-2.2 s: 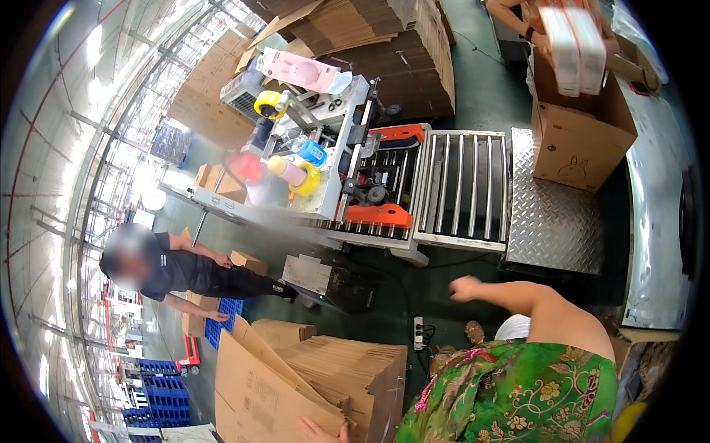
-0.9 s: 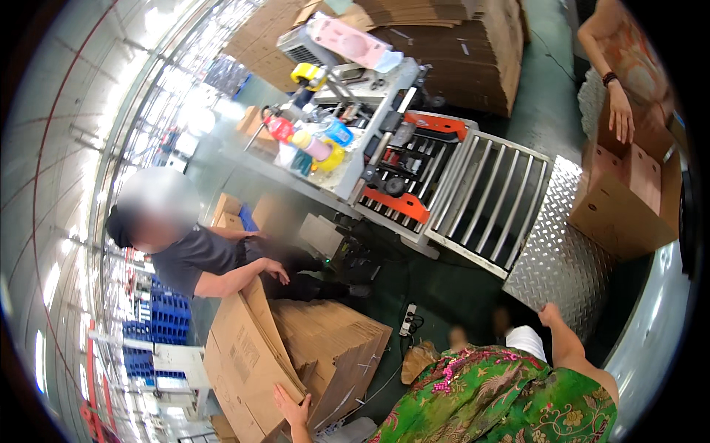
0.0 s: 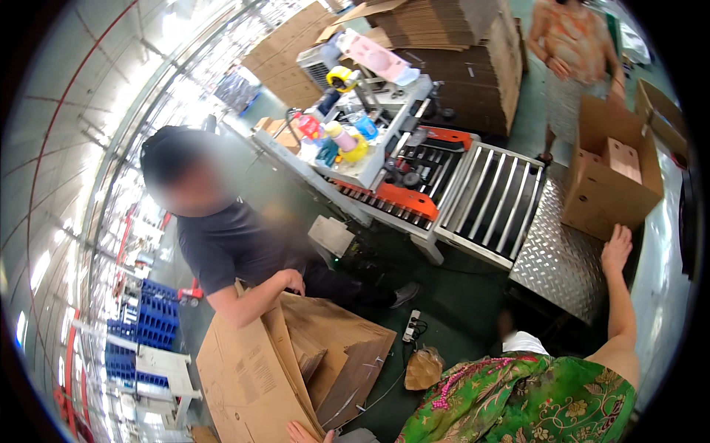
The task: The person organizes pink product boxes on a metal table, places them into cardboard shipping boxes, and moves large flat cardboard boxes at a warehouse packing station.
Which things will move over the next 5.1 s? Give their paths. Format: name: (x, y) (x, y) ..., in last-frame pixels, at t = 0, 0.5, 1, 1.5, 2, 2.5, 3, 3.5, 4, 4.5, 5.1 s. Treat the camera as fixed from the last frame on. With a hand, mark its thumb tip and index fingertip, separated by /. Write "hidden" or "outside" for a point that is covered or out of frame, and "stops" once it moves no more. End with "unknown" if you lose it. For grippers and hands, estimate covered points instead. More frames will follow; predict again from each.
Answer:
left hand: (330, 431)/(294, 420) (311, 402)/(281, 392) stops
right hand: (610, 245)/(620, 225) (626, 320)/(638, 329) (623, 321)/(636, 330) unknown

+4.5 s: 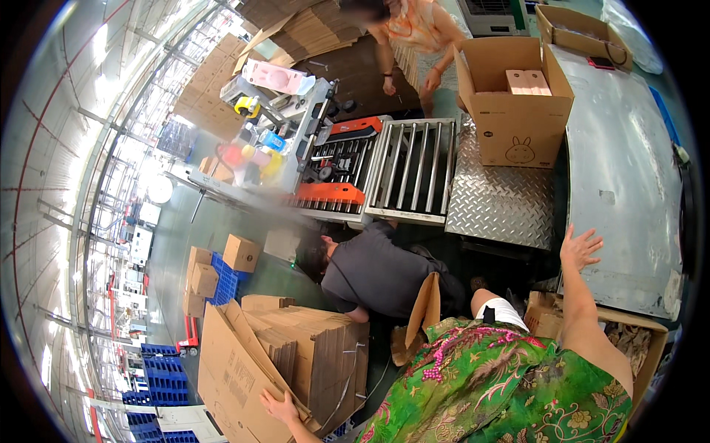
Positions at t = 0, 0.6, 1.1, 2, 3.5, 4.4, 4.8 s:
brown cardboard shipping box with rabbit print: (235, 379) (235, 379) (235, 379) (235, 379) (235, 379) (236, 403) (179, 410)

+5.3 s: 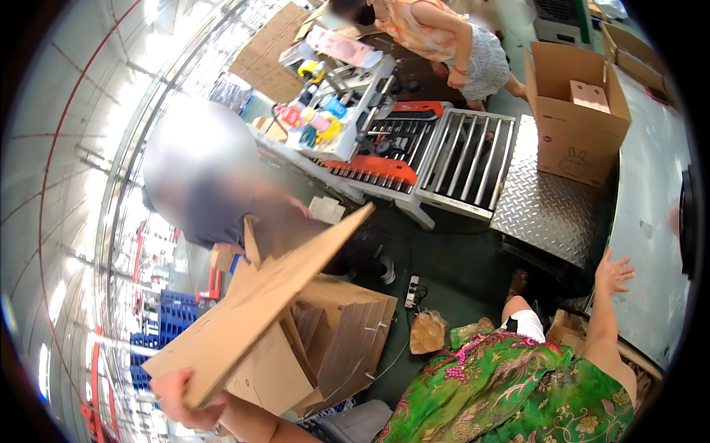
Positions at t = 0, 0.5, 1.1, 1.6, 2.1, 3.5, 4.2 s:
brown cardboard shipping box with rabbit print: (255, 305) (366, 143) (444, 78) (501, 106) (476, 106) (476, 84) (503, 104)
left hand: (214, 393)/(175, 368) (415, 117)/(388, 72) (592, 86)/(586, 58) (612, 127)/(610, 116) (499, 84)/(495, 77) (412, 73)/(422, 60) (473, 105)/(483, 92)
right hand: (612, 252)/(631, 262) (611, 257)/(630, 264) (624, 263)/(640, 265) (653, 181)/(667, 173) (570, 106)/(574, 94) (571, 94)/(577, 99) (592, 109)/(587, 80)

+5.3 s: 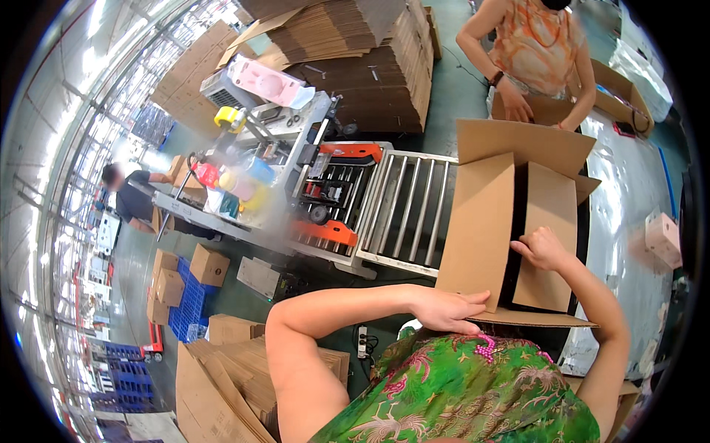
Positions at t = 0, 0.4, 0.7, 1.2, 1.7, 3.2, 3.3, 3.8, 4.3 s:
brown cardboard shipping box with rabbit print: (519, 227) (506, 227) (509, 225) (504, 230) (500, 274) (452, 216) (476, 219) (476, 229) (484, 243)
left hand: (476, 334)/(482, 309) (469, 267)/(456, 256) (479, 256)/(465, 241) (470, 256)/(457, 249) (455, 273)/(459, 272) (507, 279)/(511, 253) (523, 300)/(535, 274) (392, 214)/(392, 210) (393, 229)/(393, 214)
right hand: (514, 244)/(526, 249) (544, 139)/(545, 126) (536, 156)/(542, 128) (528, 142)/(536, 142) (533, 264)/(550, 242) (564, 237)/(546, 234) (555, 228)/(539, 224) (538, 237)/(537, 226) (558, 279)/(571, 272)

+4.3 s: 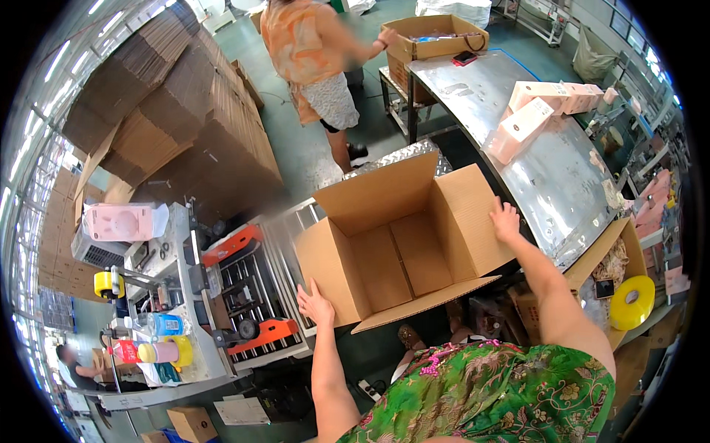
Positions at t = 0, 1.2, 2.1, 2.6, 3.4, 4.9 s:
brown cardboard shipping box with rabbit print: (402, 244) (393, 242) (408, 215) stops
long pink product box: (521, 130) (521, 130) (519, 114) (539, 135) (450, 181) (389, 224)
long pink product box: (540, 97) (540, 97) (521, 72) (526, 115) (412, 185) (380, 228)
long pink product box: (577, 97) (577, 97) (577, 97) (577, 97) (577, 97) (541, 138)
long pink product box: hidden (574, 79) (574, 79) (574, 79) (574, 79) (531, 105)
left hand: (316, 297)/(305, 285) (410, 320)/(413, 288) (478, 102)/(470, 71) (499, 134)/(477, 128) (424, 242)/(405, 226) (536, 187)/(531, 155)
right hand: (488, 217)/(494, 202) (456, 223)/(455, 209) (510, 143)/(496, 118) (543, 159)/(543, 130) (451, 227)/(447, 203) (528, 111)/(518, 90)

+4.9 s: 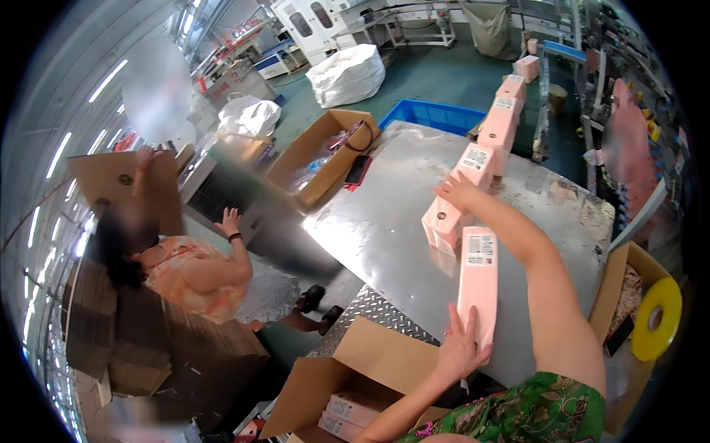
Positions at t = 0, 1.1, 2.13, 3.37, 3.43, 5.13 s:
long pink product box: (478, 282) (477, 311) (347, 415) (371, 404) (372, 404) (388, 408)
long pink product box: (460, 197) (512, 303) (356, 398) (377, 388) (379, 388) (408, 391)
long pink product box: (498, 127) (498, 127) (498, 127) (498, 127) (498, 127) (424, 231)
left hand: (488, 344)/(471, 306) (451, 310)/(460, 306) (347, 408)/(355, 399) (408, 403)/(395, 391) (410, 404)/(398, 391) (418, 435)/(419, 425)
right hand: (459, 211)/(436, 192) (525, 271)/(507, 278) (366, 388)/(368, 365) (403, 395)/(382, 373) (405, 392)/(384, 369) (408, 283)/(382, 267)

